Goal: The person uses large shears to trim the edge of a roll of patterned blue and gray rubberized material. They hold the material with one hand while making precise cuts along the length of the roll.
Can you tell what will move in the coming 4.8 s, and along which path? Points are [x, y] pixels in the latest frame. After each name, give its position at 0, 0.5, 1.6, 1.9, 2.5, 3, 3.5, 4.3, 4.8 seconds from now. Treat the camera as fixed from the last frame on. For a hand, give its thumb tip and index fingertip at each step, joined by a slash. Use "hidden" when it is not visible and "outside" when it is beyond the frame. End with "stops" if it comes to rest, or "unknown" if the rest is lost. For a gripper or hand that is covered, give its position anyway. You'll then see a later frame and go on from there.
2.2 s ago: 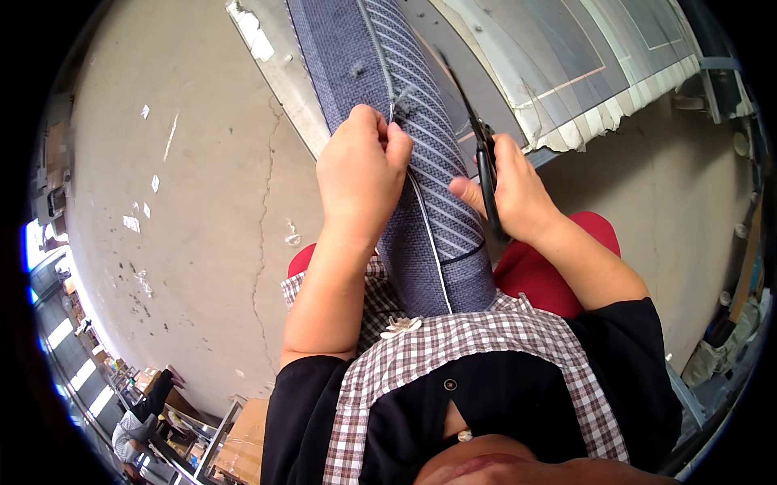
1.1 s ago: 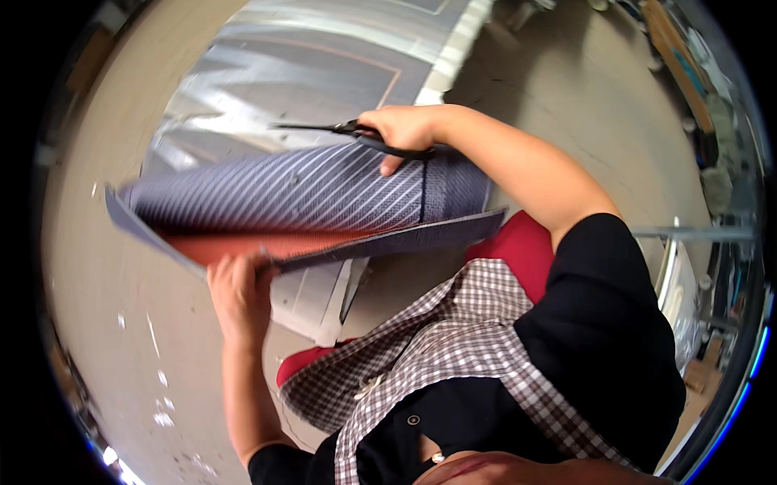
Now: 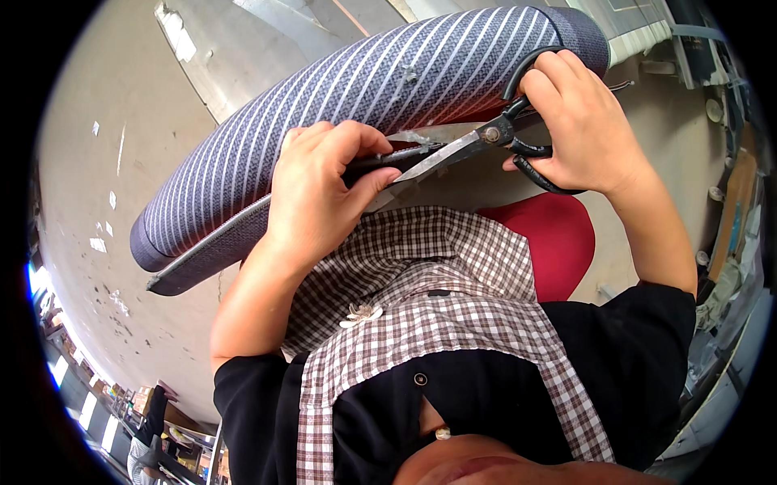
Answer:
large black-handled shears: [492, 133] [477, 133] [481, 136] [484, 139] [475, 139] [479, 152] [484, 160] [477, 165] [482, 167]
left hand: [383, 175]/[378, 152] [374, 178]/[358, 144] [376, 180]/[358, 143] [379, 181]/[356, 145] [376, 179]/[350, 141] [372, 192]/[358, 159] [375, 197]/[358, 161] [376, 200]/[363, 164] [370, 200]/[361, 166]
right hand: [520, 146]/[531, 92] [505, 148]/[515, 91] [502, 154]/[518, 97] [501, 161]/[525, 108] [497, 159]/[506, 96] [498, 176]/[518, 119] [501, 185]/[521, 132] [495, 186]/[514, 128] [497, 197]/[515, 137]

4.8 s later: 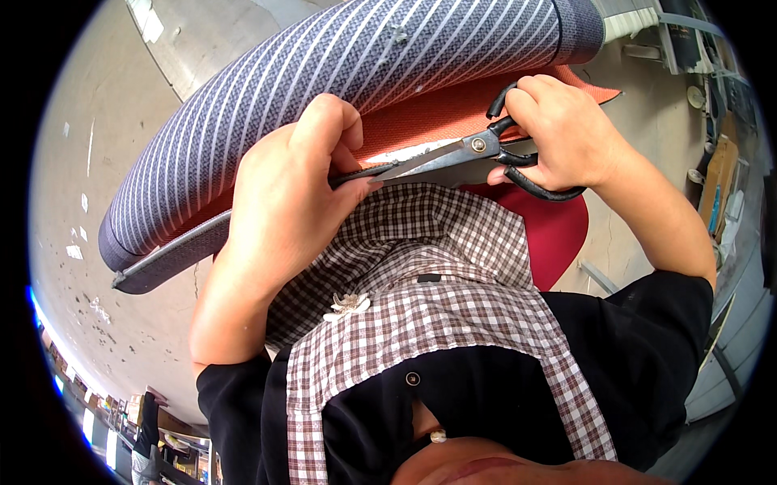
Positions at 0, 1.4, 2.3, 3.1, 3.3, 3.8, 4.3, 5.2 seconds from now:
rolled blue-gray striped mat: [330, 63] [327, 66] [328, 70] [329, 73] [329, 72] [324, 76] [322, 78] [316, 83]
large black-handled shears: [478, 144] [460, 148] [478, 146] [459, 154] [458, 155] [455, 160] [447, 161] [436, 168]
left hand: [355, 182]/[343, 143] [343, 187]/[330, 142] [328, 194]/[318, 151] [331, 197]/[324, 157] [330, 196]/[323, 156] [330, 196]/[321, 157] [322, 199]/[324, 159] [312, 202]/[313, 162]
right hand: [496, 177]/[516, 113] [477, 173]/[496, 108] [494, 167]/[513, 112] [477, 178]/[497, 115] [474, 184]/[494, 118] [468, 186]/[492, 121] [464, 191]/[485, 127] [453, 196]/[473, 131]

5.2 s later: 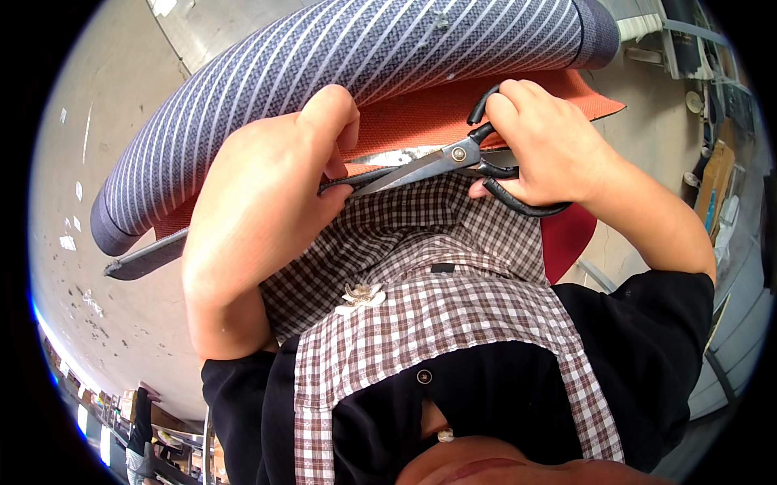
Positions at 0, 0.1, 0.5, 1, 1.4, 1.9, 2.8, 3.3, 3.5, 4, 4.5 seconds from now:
rolled blue-gray striped mat: [340, 55] [339, 56] [336, 63] [348, 66] [344, 70] [336, 73] [330, 79] [336, 77] [325, 88] [328, 86] [322, 91]
large black-handled shears: [458, 154] [458, 157] [446, 157] [465, 160] [459, 165] [461, 176] [453, 177] [446, 176] [440, 185] [439, 177] [431, 178]
left hand: [326, 184]/[333, 139] [325, 182]/[332, 137] [298, 195]/[297, 145] [303, 207]/[289, 173] [308, 216]/[293, 186] [305, 216]/[290, 190] [309, 216]/[290, 191] [312, 212]/[295, 189] [312, 216]/[294, 193] [295, 221]/[281, 196] [293, 228]/[275, 212]
right hand: [474, 185]/[498, 119] [475, 188]/[498, 123] [464, 185]/[488, 121] [485, 186]/[505, 121] [476, 194]/[496, 126] [476, 210]/[490, 143] [468, 210]/[482, 140] [462, 211]/[477, 143] [456, 213]/[470, 142] [454, 211]/[469, 141] [448, 211]/[464, 142]

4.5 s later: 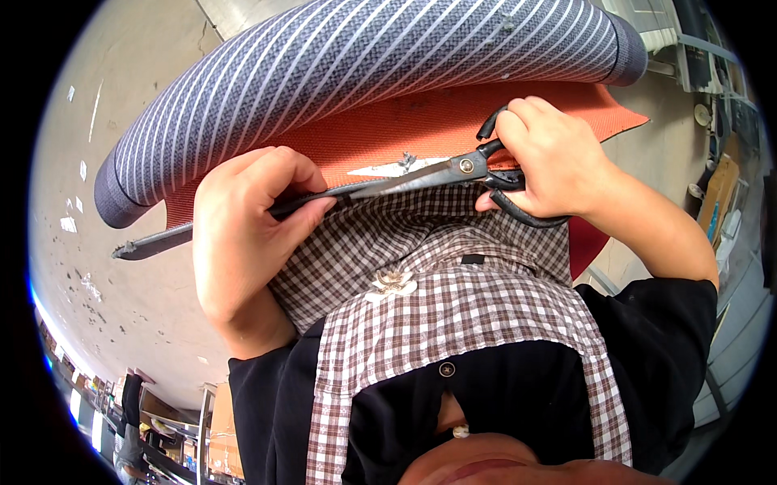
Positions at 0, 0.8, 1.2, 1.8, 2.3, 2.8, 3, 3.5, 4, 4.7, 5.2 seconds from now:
rolled blue-gray striped mat: [364, 63] [360, 70] [353, 71] [350, 76] [344, 79] [354, 76] [354, 75] [349, 78] [340, 85] [332, 88] [330, 92]
large black-handled shears: [466, 166] [457, 168] [449, 171] [441, 173] [429, 172] [483, 159] [480, 161] [447, 180] [438, 187] stops
left hand: [321, 207]/[303, 188] [298, 211]/[279, 179] [299, 220]/[278, 182] [300, 218]/[281, 182] [301, 216]/[282, 180] [284, 222]/[281, 203] [287, 230]/[284, 213] [300, 240]/[295, 236] [312, 240]/[299, 239] [308, 243]/[297, 232] [312, 243]/[301, 232]
right hand: [481, 201]/[502, 132] [471, 201]/[496, 130] [464, 206]/[489, 136] [459, 207]/[483, 140] [450, 206]/[471, 135] [504, 189]/[525, 120] [505, 184]/[522, 121] [478, 198]/[490, 130] [462, 200]/[475, 134] [461, 198]/[475, 132] [456, 202]/[471, 138]

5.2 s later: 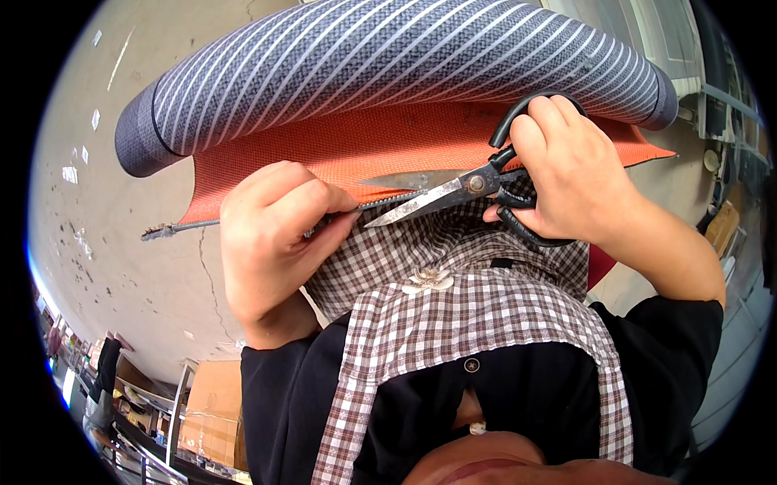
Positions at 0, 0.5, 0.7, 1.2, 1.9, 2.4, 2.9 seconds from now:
rolled blue-gray striped mat: [396, 67] [392, 67] [391, 67] [394, 68] [387, 69] [385, 71] [378, 73]
large black-handled shears: [476, 183] [475, 182] [465, 179] [472, 180] [458, 175] stops
left hand: [344, 220]/[339, 205] [316, 216]/[314, 197] [319, 217]/[316, 197] [326, 216]/[323, 196] [328, 220]/[318, 203] [331, 219]/[322, 205] [311, 220]/[302, 205]
right hand: [494, 202]/[521, 140] [489, 207]/[517, 144] [486, 203]/[513, 141] [491, 199]/[517, 141] [479, 200]/[506, 140] stops

